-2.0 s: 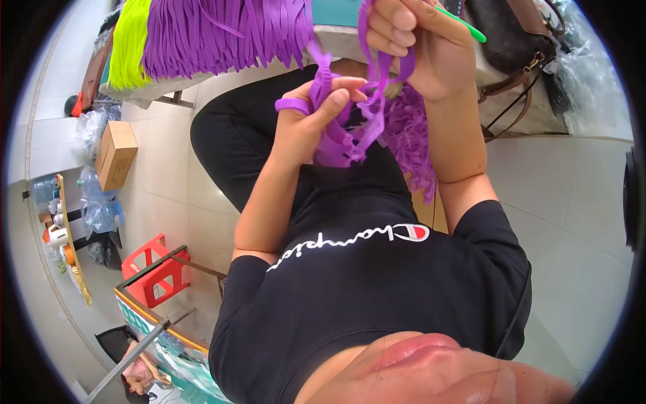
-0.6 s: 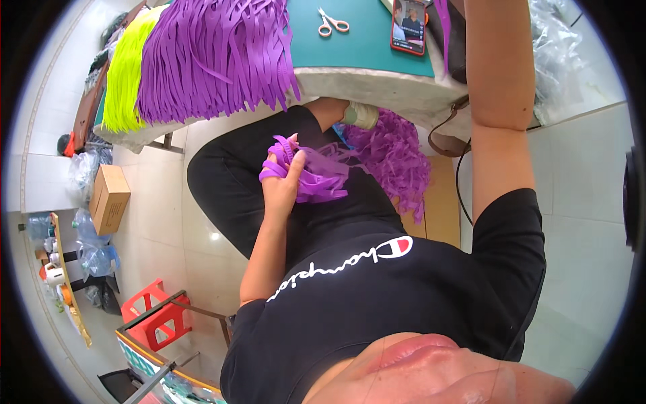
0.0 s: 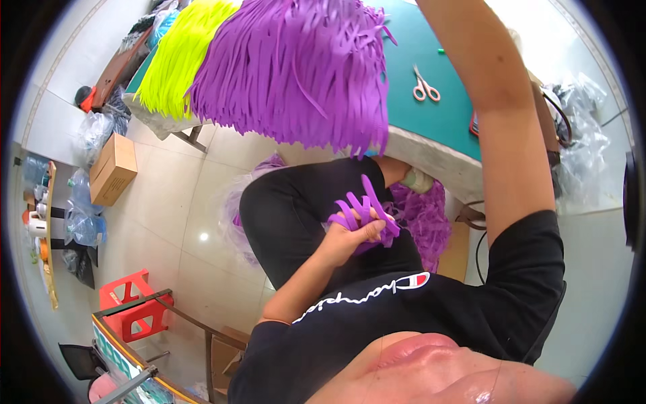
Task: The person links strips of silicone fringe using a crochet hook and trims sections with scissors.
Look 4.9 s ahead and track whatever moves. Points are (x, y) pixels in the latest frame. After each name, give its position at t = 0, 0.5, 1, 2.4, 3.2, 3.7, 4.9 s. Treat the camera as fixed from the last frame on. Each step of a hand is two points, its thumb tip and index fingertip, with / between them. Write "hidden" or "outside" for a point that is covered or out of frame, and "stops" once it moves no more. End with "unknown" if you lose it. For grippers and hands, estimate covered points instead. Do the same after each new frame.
green-handled crochet hook: hidden hidden (423, 193) (465, 205) (556, 211) (588, 217) (497, 187)
tangled bunch of purple silicone strips: (368, 217) (336, 202) (357, 204) (409, 221) (346, 199) (293, 209) (397, 220)
purple silicone strip: hidden hidden (359, 169) (419, 183) (502, 183) (519, 185) (467, 203)
left hand: (382, 222)/(388, 217) (353, 205)/(359, 200) (348, 177)/(357, 169) (408, 204)/(405, 207) (293, 177)/(298, 180) (210, 195)/(218, 188) (415, 199)/(404, 202)
right hand: outside outside (388, 191)/(411, 193) (439, 189)/(454, 199) (566, 178)/(563, 165) (599, 175)/(599, 163) (466, 155)/(490, 171)

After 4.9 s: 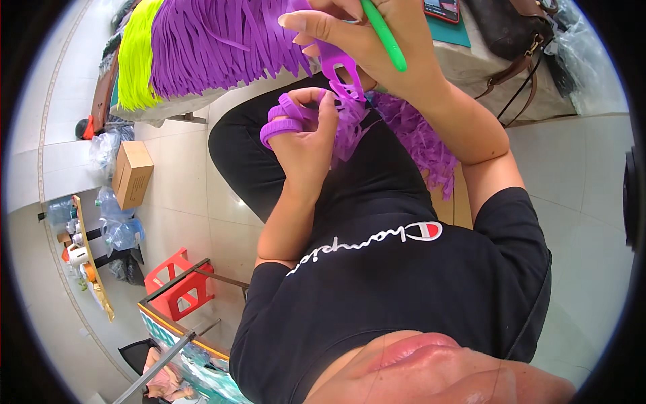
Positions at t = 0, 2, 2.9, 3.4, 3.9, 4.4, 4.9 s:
green-handled crochet hook: (380, 28) hidden (375, 100) (551, 93) (395, 114) (478, 108) (481, 106)
tangled bunch of purple silicone strips: (321, 121) (327, 129) (282, 116) (299, 113) (327, 118) (286, 106) (305, 109)
left hand: (334, 92)/(324, 99) (351, 131)/(350, 134) (276, 100)/(283, 102) (256, 81)/(279, 73) (299, 76)/(325, 77) (185, 84)/(215, 72) (244, 66)/(276, 64)

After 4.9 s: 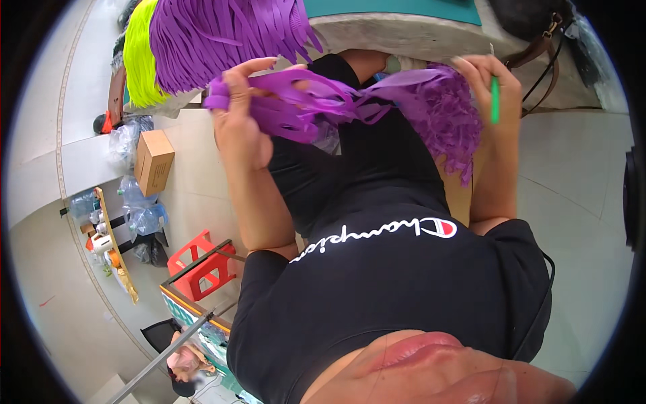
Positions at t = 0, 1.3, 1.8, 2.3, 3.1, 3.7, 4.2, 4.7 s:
green-handled crochet hook: (495, 93) hidden hidden hidden (267, 17) (378, 73) (375, 76) (412, 68)
tangled bunch of purple silicone strips: (293, 104) (342, 107) (338, 107) (322, 120) (284, 118) (295, 111) (284, 122) (270, 127)
purple silicone strip: hidden hidden hidden hidden hidden (289, 96) (275, 109) (249, 108)
left hand: (225, 69)/(260, 61) (303, 85)/(309, 86) (308, 84)/(318, 86) (318, 98)/(332, 104) (274, 105)/(294, 89) (249, 92)/(283, 83) (216, 102)/(251, 97) (183, 114)/(212, 99)

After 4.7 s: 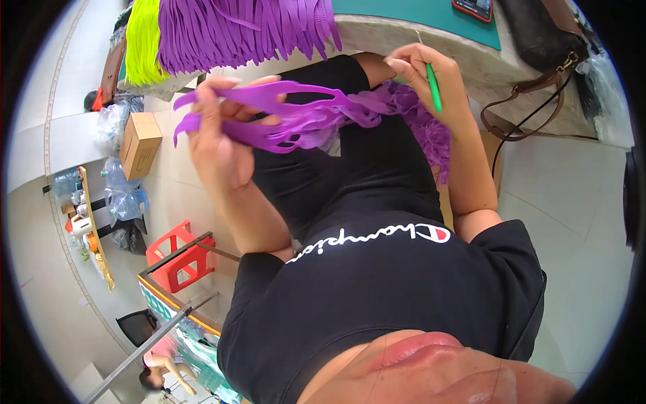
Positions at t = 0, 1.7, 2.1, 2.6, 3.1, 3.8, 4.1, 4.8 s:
green-handled crochet hook: (432, 81) (449, 46) hidden hidden hidden hidden outside (431, 71)
tangled bunch of purple silicone strips: (288, 119) (327, 101) (286, 108) (269, 127) (297, 115) (289, 109) (270, 107) (314, 106)
purple silicone strip: (268, 96) (351, 41) (440, 6) hidden hidden hidden hidden hidden
left hand: (194, 92)/(227, 81) (297, 80)/(290, 90) (194, 118)/(199, 114) (239, 109)/(235, 115) (310, 102)/(303, 102) (307, 100)/(302, 100) (292, 97)/(287, 98) (275, 69)/(307, 65)
right hand: (397, 67)/(406, 64) outside/(407, 11) unknown

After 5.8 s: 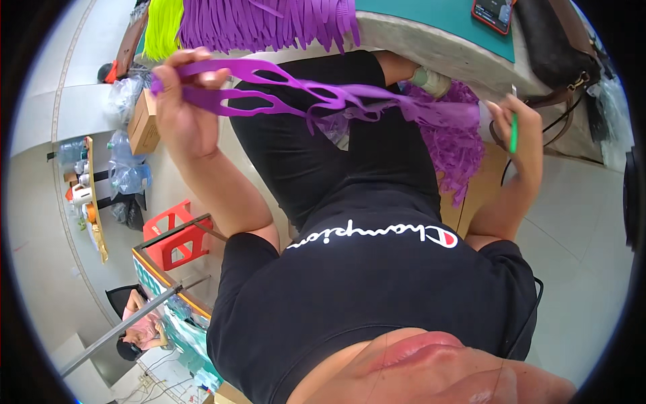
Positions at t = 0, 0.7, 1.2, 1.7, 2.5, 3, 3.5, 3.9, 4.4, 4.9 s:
green-handled crochet hook: (514, 127) (400, 75) (396, 75) (452, 115) (375, 113) (408, 122) (413, 136) (428, 136) (428, 139) (421, 147)
tangled bunch of purple silicone strips: (273, 91) (299, 79) (294, 76) (218, 63) (270, 91) (331, 142) (347, 121) (354, 131) (374, 140) (364, 134)
left hand: (149, 78)/(183, 56) (190, 39)/(249, 28) (160, 44)/(220, 22) (69, 75)/(101, 41) (128, 75)/(192, 49) (326, 102)/(336, 101) (345, 95)/(352, 99) (337, 89)/(357, 107) (365, 114)/(378, 118) (357, 107)/(369, 113)
right hand: (494, 99)/(506, 108) (366, 66)/(388, 75) (361, 73)/(378, 83) (430, 105)/(445, 113) (355, 98)/(358, 110) (365, 113)/(396, 118) (386, 112)/(407, 120) (398, 115)/(420, 125) (393, 123)/(418, 131) (386, 133)/(412, 134)

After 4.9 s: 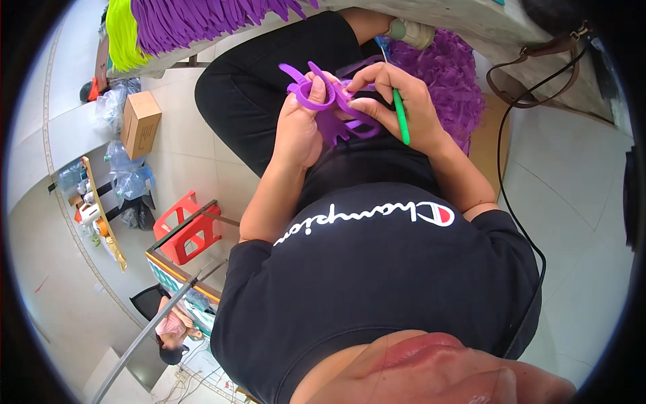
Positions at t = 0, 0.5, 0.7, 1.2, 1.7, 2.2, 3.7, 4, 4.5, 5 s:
green-handled crochet hook: (400, 110) (408, 112) (407, 101) (415, 109) (412, 107) (402, 113) (452, 42) (436, 113) (423, 109) (423, 111)
small pink-handled scissors: hidden hidden hidden hidden hidden hidden (408, 38) (405, 117) (394, 116) (393, 117)
tangled bunch of purple silicone strips: (331, 106) (328, 102) (339, 112) (315, 97) (310, 94) (309, 91) (341, 90) (340, 94) stops
left hand: (317, 77)/(335, 80) (355, 106)/(341, 81) (359, 113)/(353, 93) (337, 90)/(327, 76) (335, 88)/(324, 74) (338, 88)/(326, 74) (351, 86)/(349, 71) (354, 85)/(351, 65) (357, 90)/(351, 65) (359, 96)/(358, 71)
right hand: (356, 101)/(387, 97) (368, 104)/(397, 98) (369, 96)/(397, 87) (419, 85)/(381, 110) (409, 82)/(375, 108) (384, 83)/(372, 112) (407, 49)/(393, 44) (418, 136)/(402, 129) (399, 136)/(384, 122) (394, 140)/(383, 121)

